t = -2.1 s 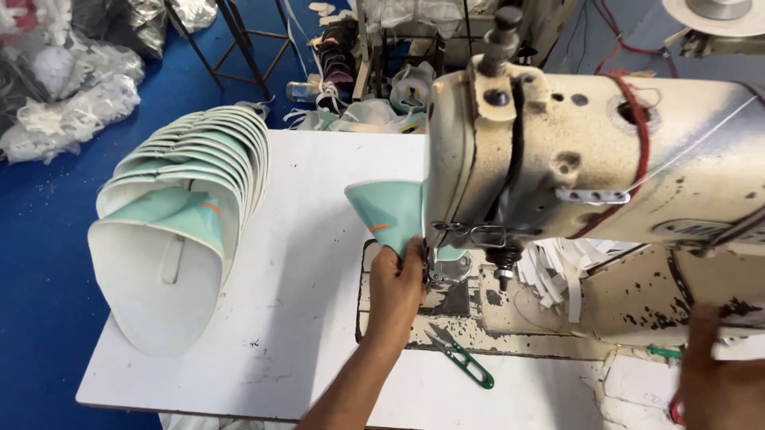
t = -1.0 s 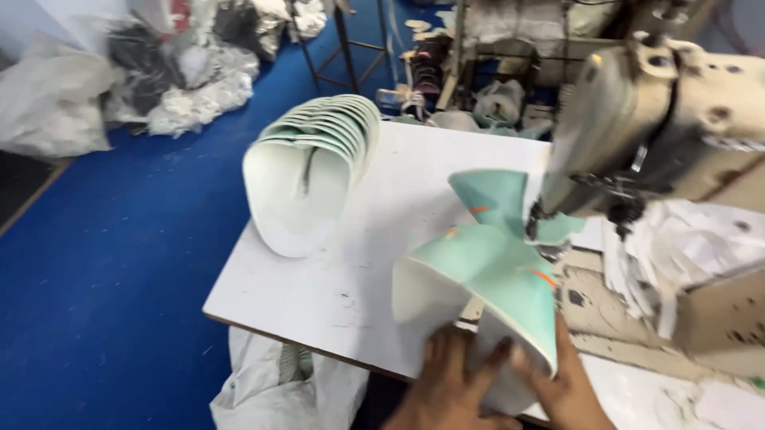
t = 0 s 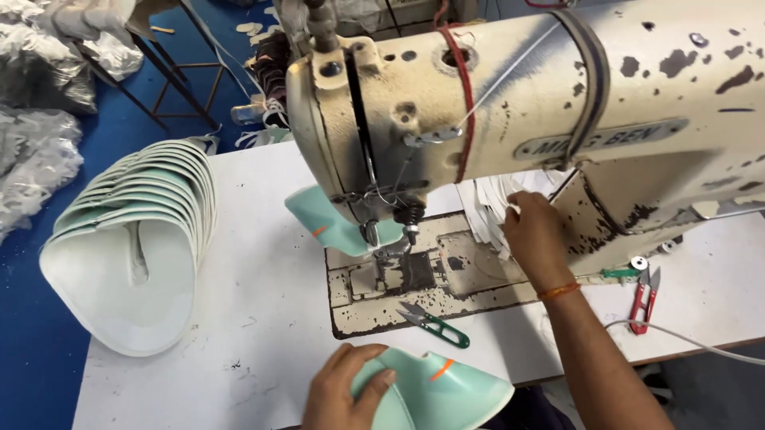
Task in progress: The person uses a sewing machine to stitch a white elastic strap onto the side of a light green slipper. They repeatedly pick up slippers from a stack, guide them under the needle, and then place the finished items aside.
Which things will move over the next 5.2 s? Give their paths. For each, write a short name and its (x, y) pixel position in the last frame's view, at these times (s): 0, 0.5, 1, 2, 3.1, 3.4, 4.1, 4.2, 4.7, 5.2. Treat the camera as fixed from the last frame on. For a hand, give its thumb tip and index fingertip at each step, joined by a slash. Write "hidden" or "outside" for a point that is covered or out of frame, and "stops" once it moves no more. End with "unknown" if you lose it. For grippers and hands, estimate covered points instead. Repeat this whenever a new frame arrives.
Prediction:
light green slipper upper: (436, 392) (430, 379) (413, 403) outside (361, 322) (364, 267) (380, 290) (368, 287) (382, 303) (396, 297)
white elastic strap: hidden (520, 197) outside (458, 420) (405, 346) (395, 305) (392, 309) (388, 306) (393, 302) (383, 308)
left hand: (387, 371)/(380, 350) (392, 357)/(389, 334) (407, 352)/(401, 343) (429, 373)/(430, 370) (389, 297)/(391, 294) (381, 254)/(382, 257) (383, 258)/(378, 251) (379, 257)/(377, 247) (379, 256)/(375, 242) (369, 289)/(382, 262)
right hand: (508, 210)/(513, 196) (527, 212)/(531, 207) (582, 379)/(571, 361) (457, 386)/(452, 351) (410, 295)/(426, 274) (388, 248)/(397, 238) (441, 242)/(457, 223) (535, 243)/(548, 223) (612, 286)/(603, 287) (409, 281)/(401, 266)

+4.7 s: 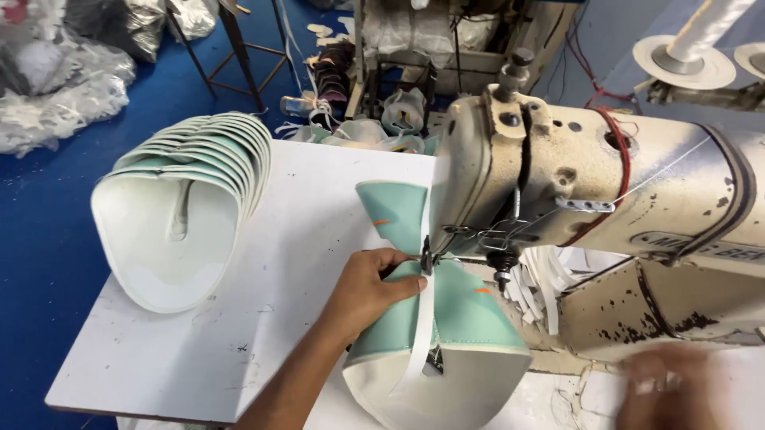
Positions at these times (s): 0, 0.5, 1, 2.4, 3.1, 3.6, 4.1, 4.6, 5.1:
light green slipper upper: (400, 215) (400, 215) (400, 215) (400, 215) (400, 215) (371, 213) (308, 285) (327, 237) (321, 244)
light green slipper upper: (440, 340) (456, 333) (439, 321) (449, 298) (452, 304) (467, 304) (456, 298) (449, 280) (449, 284)
white elastic strap: (422, 334) (416, 340) (421, 342) (428, 329) (428, 328) (471, 264) (471, 265) (459, 261) (460, 257)
left hand: (421, 286)/(416, 270) (405, 316)/(426, 294) (412, 324)/(419, 300) (415, 321)/(426, 289) (398, 315)/(414, 288) (435, 270)/(439, 276) (430, 273)/(431, 279) (420, 263)/(425, 273) (420, 260)/(421, 278)
right hand: (621, 373)/(609, 371) (439, 317)/(430, 298) (441, 327)/(427, 321) (451, 276)/(413, 283) (477, 300)/(437, 315) (521, 266)/(543, 258) (433, 330)/(459, 263) (434, 312)/(451, 256) (436, 307)/(447, 257)

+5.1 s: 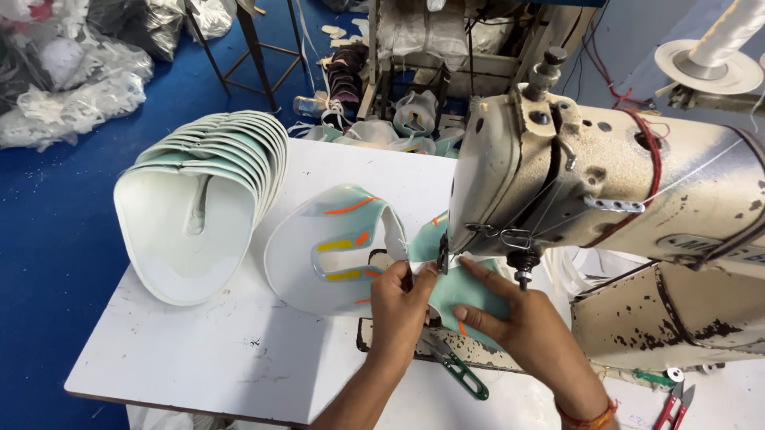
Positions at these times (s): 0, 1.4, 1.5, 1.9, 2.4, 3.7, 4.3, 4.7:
light green slipper upper: (335, 245) (320, 308) (309, 310) (314, 320) (267, 103) hidden hidden hidden
light green slipper upper: (464, 290) (446, 275) (446, 275) (446, 275) (446, 275) (417, 230) (417, 240) (413, 247)
white elastic strap: (476, 263) (434, 293) (434, 293) (434, 293) (434, 293) hidden (447, 242) (436, 239)
green thread snips: (458, 368) (457, 400) (461, 383) (426, 330) (446, 368) (454, 367) stops
left hand: (434, 265)/(435, 283) (408, 337)/(407, 333) (404, 339)/(405, 336) (399, 348)/(401, 350) (190, 116)/(161, 106) (429, 263)/(434, 289) (434, 267)/(433, 300) (293, 245)/(283, 235)
right hand: (450, 314)/(462, 263) (463, 409)/(467, 390) (465, 394)/(468, 383) (428, 332)/(419, 347) (436, 374)/(444, 364) (490, 325)/(455, 272) (691, 380)/(747, 389) unknown

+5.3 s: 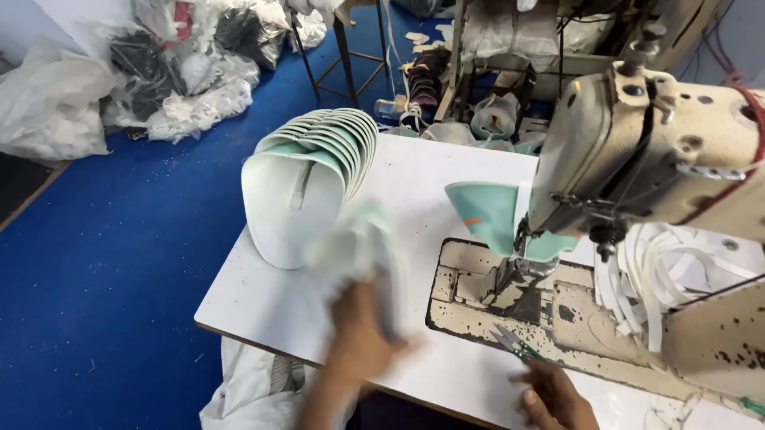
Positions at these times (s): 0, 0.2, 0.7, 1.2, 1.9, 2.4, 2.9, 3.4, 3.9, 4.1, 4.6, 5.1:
light green slipper upper: (359, 263) (473, 340) outside (528, 402) (523, 395) (526, 383) (518, 404) (509, 409) (529, 400) (527, 400) outside outside
white elastic strap: hidden hidden hidden hidden (632, 310) (707, 382) outside (535, 421) (524, 408) (528, 410) outside outside
left hand: (421, 343)/(378, 273) outside/(493, 385) (477, 407)/(479, 372) (481, 368)/(481, 352) (482, 356)/(484, 336) (492, 339)/(487, 330) (525, 363)/(527, 352) (519, 377)/(527, 359) (505, 359)/(509, 351) (509, 364)/(513, 356) (528, 386)/(530, 379) (541, 388)/(538, 383)
right hand: (528, 389)/(530, 371) (514, 380)/(517, 339) outside/(535, 425) (630, 310)/(649, 309) (619, 326)/(637, 339) (687, 387)/(703, 377) outside/(545, 416) (538, 394)/(554, 380) (710, 323)/(718, 314) (587, 374)/(590, 336) (545, 397)/(541, 377) (552, 405)/(554, 389)

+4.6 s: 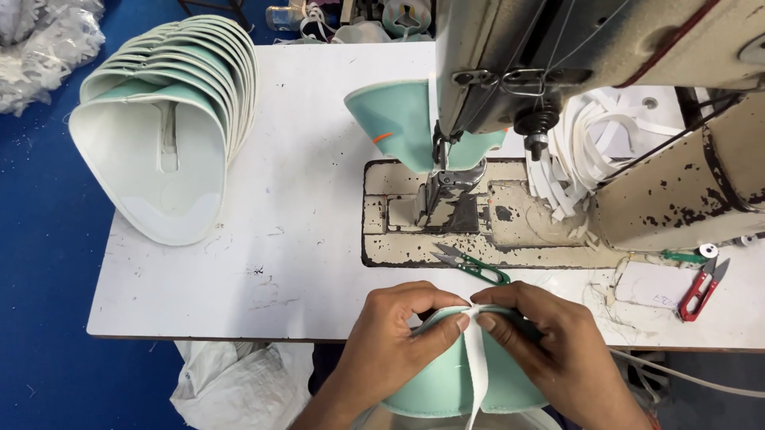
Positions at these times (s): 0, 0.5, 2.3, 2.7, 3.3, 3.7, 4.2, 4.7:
light green slipper upper: (460, 376) (468, 381) (448, 229) (450, 228) (461, 215) (454, 227) (459, 216) (451, 201)
white elastic strap: (477, 364) (483, 372) (441, 232) (440, 231) (422, 228) (424, 228) (434, 238) (424, 220)
left hand: (464, 320)/(466, 309) (477, 319)/(475, 312) (433, 182)/(428, 178) (434, 178)/(430, 170) (404, 214)/(427, 173) (421, 220)/(431, 192) (421, 226)/(425, 204) (417, 220)/(423, 195)
right hand: (485, 322)/(481, 300) (494, 327)/(495, 309) (495, 187)/(518, 170) unknown

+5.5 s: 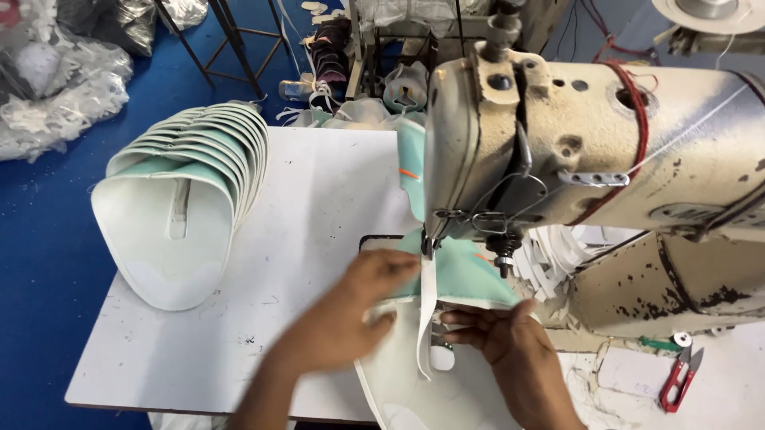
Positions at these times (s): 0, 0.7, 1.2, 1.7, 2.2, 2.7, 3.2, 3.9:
light green slipper upper: (412, 167) (331, 301) (304, 263) (321, 269) (325, 275) (321, 360) (400, 400) (361, 402)
light green slipper upper: (452, 299) (472, 278) (462, 278) (454, 271) (458, 266) (431, 236) stops
white elastic strap: hidden (351, 261) (352, 230) (348, 237) (345, 244) (344, 355) (396, 355) (372, 319)
white elastic strap: (427, 311) (461, 246) (465, 245) (461, 244) (448, 241) (424, 273) stops
green thread snips: hidden (459, 342) (459, 342) (459, 342) (459, 342) (467, 332) (476, 322) hidden
left hand: (391, 299)/(403, 260) (427, 263)/(425, 272) (426, 253)/(426, 261) (420, 249)/(426, 253) (418, 253)/(425, 257) (464, 348)/(456, 309) (422, 324)/(400, 286) (380, 327)/(372, 307)
right hand: (519, 295)/(458, 296) (468, 304)/(483, 244) (432, 309)/(456, 241) (434, 301)/(451, 238) (439, 299)/(453, 240) (478, 346)/(480, 317) (481, 339)/(483, 324) (467, 301)/(481, 319)

